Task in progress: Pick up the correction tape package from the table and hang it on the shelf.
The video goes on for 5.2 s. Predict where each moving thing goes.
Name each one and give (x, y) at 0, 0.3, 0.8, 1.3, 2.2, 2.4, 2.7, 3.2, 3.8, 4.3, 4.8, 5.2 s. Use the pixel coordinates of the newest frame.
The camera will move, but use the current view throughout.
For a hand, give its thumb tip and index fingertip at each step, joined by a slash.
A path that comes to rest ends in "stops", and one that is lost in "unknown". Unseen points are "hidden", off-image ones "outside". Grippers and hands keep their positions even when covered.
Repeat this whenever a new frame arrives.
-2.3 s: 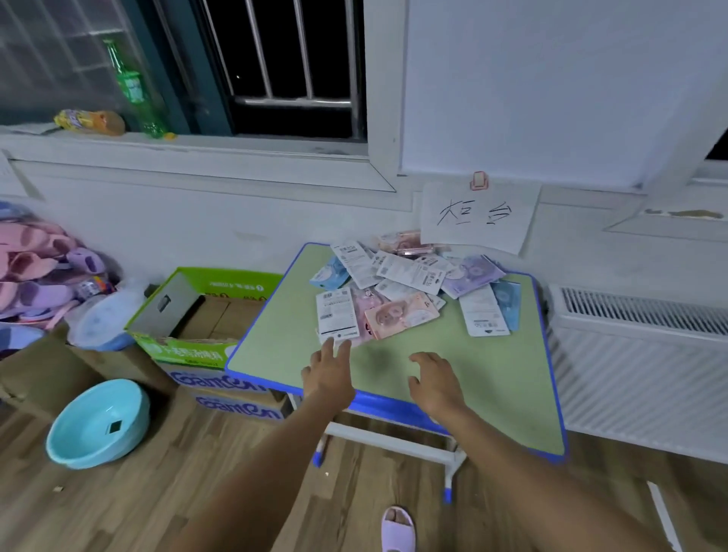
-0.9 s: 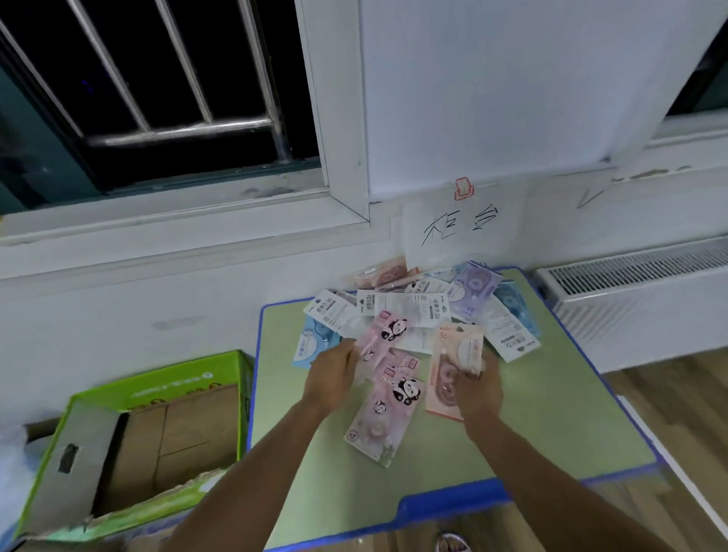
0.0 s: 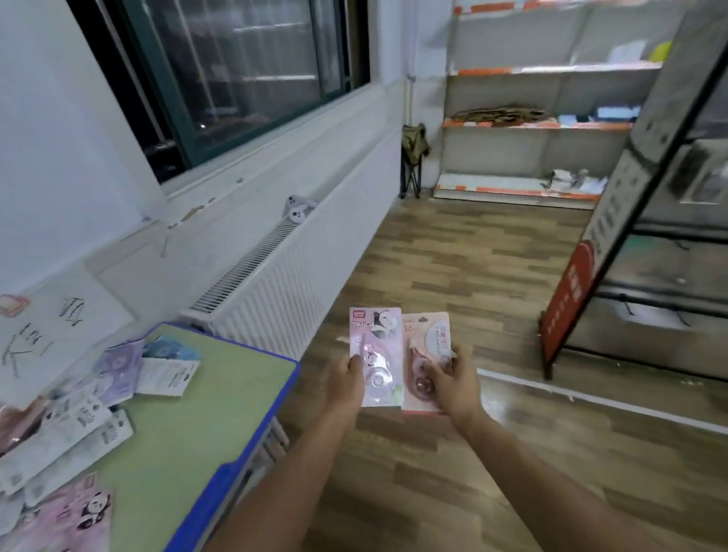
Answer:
pink panda correction tape package: (377, 356) (537, 363) (725, 322) outside outside outside outside outside outside outside outside outside
peach correction tape package: (427, 362) (618, 378) outside outside outside outside outside outside outside outside outside outside
left hand: (356, 358)/(367, 368) (513, 359)/(525, 375) (700, 314)/(714, 325) outside outside outside outside outside outside outside outside outside
right hand: (424, 363)/(435, 349) (606, 376)/(628, 359) outside outside outside outside outside outside outside outside outside outside

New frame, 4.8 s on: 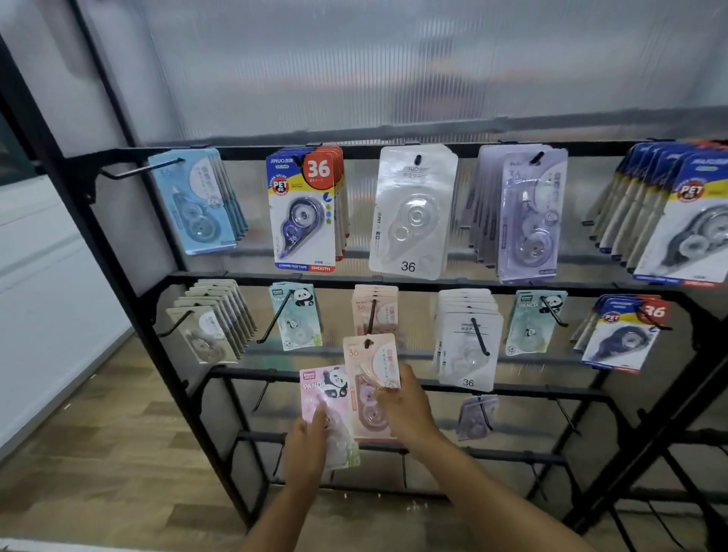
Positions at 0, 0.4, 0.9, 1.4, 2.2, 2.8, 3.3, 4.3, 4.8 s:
pink panda correction tape package: (330, 417) (315, 419) (324, 420) (348, 471) (393, 465) (399, 447) (399, 405) stops
peach correction tape package: (373, 386) (375, 344) (376, 331) stops
left hand: (320, 403)/(325, 428) (303, 403)/(313, 429) (310, 406)/(317, 430) (333, 456)/(337, 475) (380, 446)/(382, 444) (382, 455)/(377, 439) (394, 440)/(385, 422) outside/(349, 517) outside
right hand: (379, 385)/(382, 363) (381, 338)/(391, 335) (348, 409)/(363, 398) (355, 453)/(351, 458) (405, 444)/(401, 450) (410, 429)/(407, 436) (409, 409)/(408, 426) outside outside

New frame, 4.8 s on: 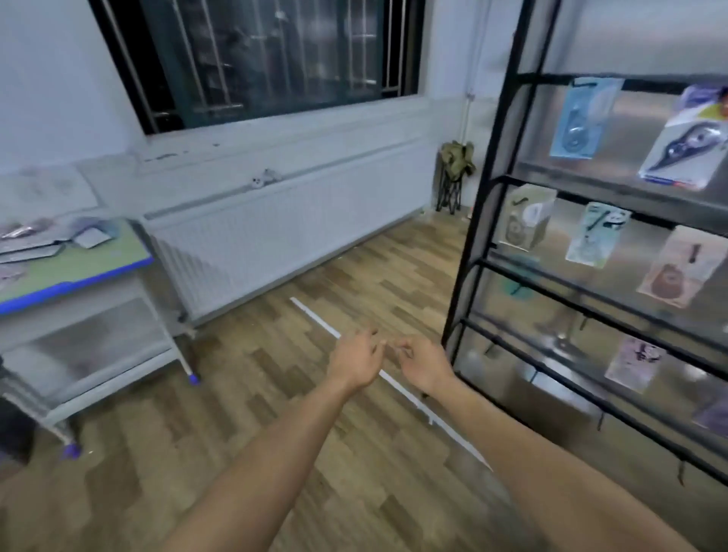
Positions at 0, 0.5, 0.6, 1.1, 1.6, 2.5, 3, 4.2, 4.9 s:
pink panda correction tape package: hidden outside outside outside outside outside (3, 277) (79, 244) (202, 307)
pink panda correction tape package: hidden outside outside outside outside outside outside (72, 248) (212, 295)
left hand: (382, 339)/(372, 330) (102, 352)/(99, 351) (67, 352)/(62, 349) outside outside outside outside (74, 246)/(71, 243) (206, 291)/(217, 285)
right hand: (400, 348)/(393, 349) (133, 354)/(134, 351) (98, 348)/(100, 347) (17, 288)/(21, 290) outside outside outside/(10, 275) (81, 259)/(81, 248) (194, 323)/(215, 310)

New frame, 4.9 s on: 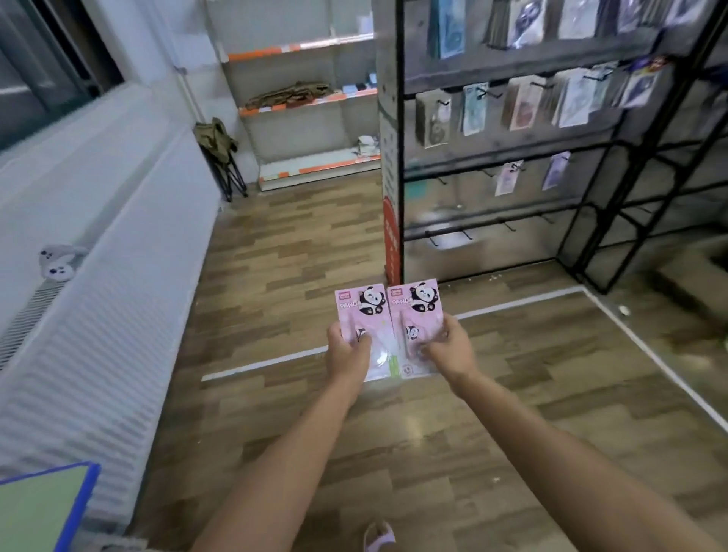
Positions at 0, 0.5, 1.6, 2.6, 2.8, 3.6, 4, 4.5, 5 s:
pink panda correction tape package: (417, 328) (506, 245) (560, 171) (532, 184) (525, 180) (518, 170) (518, 170) (518, 170) hidden
pink panda correction tape package: (367, 332) (463, 249) (533, 175) (525, 170) (527, 173) (532, 179) (520, 172) (528, 156) hidden
left hand: (364, 333)/(348, 326) (460, 251)/(451, 243) (526, 177)/(522, 179) (518, 176)/(513, 176) (520, 177)/(514, 179) (527, 184)/(519, 190) (521, 189)/(504, 187) (517, 181)/(512, 183) (462, 208)/(451, 208)
right hand: (420, 352)/(423, 320) (505, 260)/(515, 243) (558, 171)/(560, 176) (533, 186)/(533, 184) (527, 182)/(528, 183) (532, 174)/(529, 178) (519, 170)/(522, 169) (520, 176)/(516, 179) (468, 208)/(461, 212)

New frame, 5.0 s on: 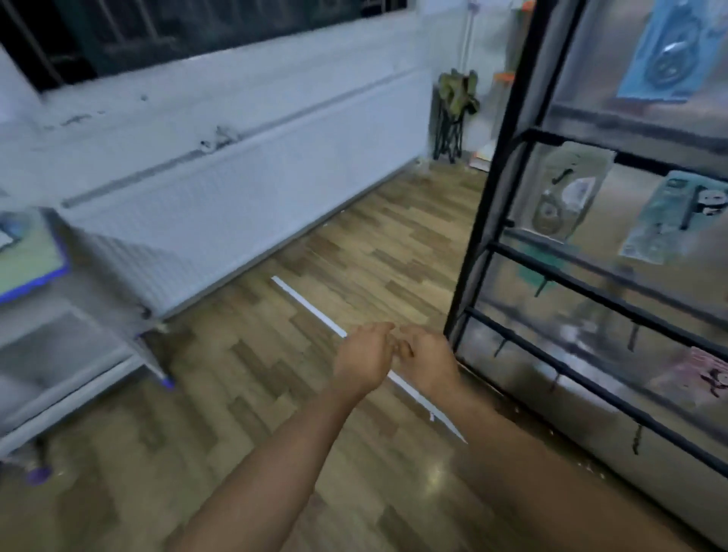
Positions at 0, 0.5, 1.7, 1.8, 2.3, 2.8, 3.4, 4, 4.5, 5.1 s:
beige correction tape package: hidden outside outside outside outside outside outside (7, 236) (144, 299) (341, 299)
purple correction tape package: hidden outside outside outside outside outside outside (42, 248) (174, 328) (369, 342)
left hand: (387, 338)/(392, 325) (99, 335)/(100, 325) outside outside outside outside outside (10, 241)/(15, 236) (147, 308)/(148, 301) (350, 296)/(352, 297)
right hand: (402, 345)/(396, 342) (122, 328)/(123, 314) outside outside outside outside outside (15, 243)/(38, 243) (147, 320)/(168, 328) (352, 331)/(369, 348)

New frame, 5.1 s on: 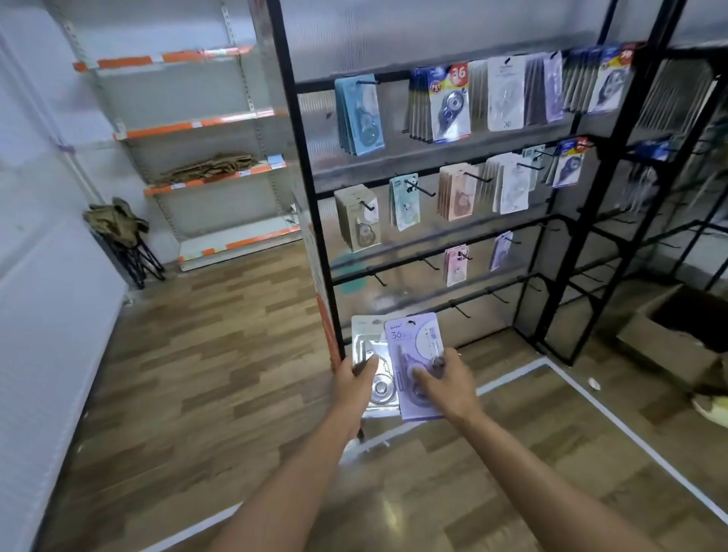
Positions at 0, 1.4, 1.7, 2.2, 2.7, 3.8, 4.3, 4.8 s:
beige correction tape package: (374, 365) (371, 228) (366, 225) (368, 222) (368, 222) hidden hidden hidden
purple correction tape package: (417, 366) (416, 233) (431, 235) (474, 229) (562, 220) (545, 243) (536, 248) (525, 237)
left hand: (374, 358)/(374, 358) (367, 228)/(362, 235) (364, 225)/(358, 240) (427, 240)/(409, 231) (528, 232)/(522, 216) (518, 240)/(522, 245) (515, 245)/(516, 254) (504, 242)/(510, 247)
right hand: (413, 367)/(430, 363) (412, 241)/(420, 225) (429, 243)/(437, 229) (470, 237)/(478, 223) (556, 227)/(560, 214) (538, 244)/(539, 246) (530, 250)/(529, 253) (533, 247)/(532, 248)

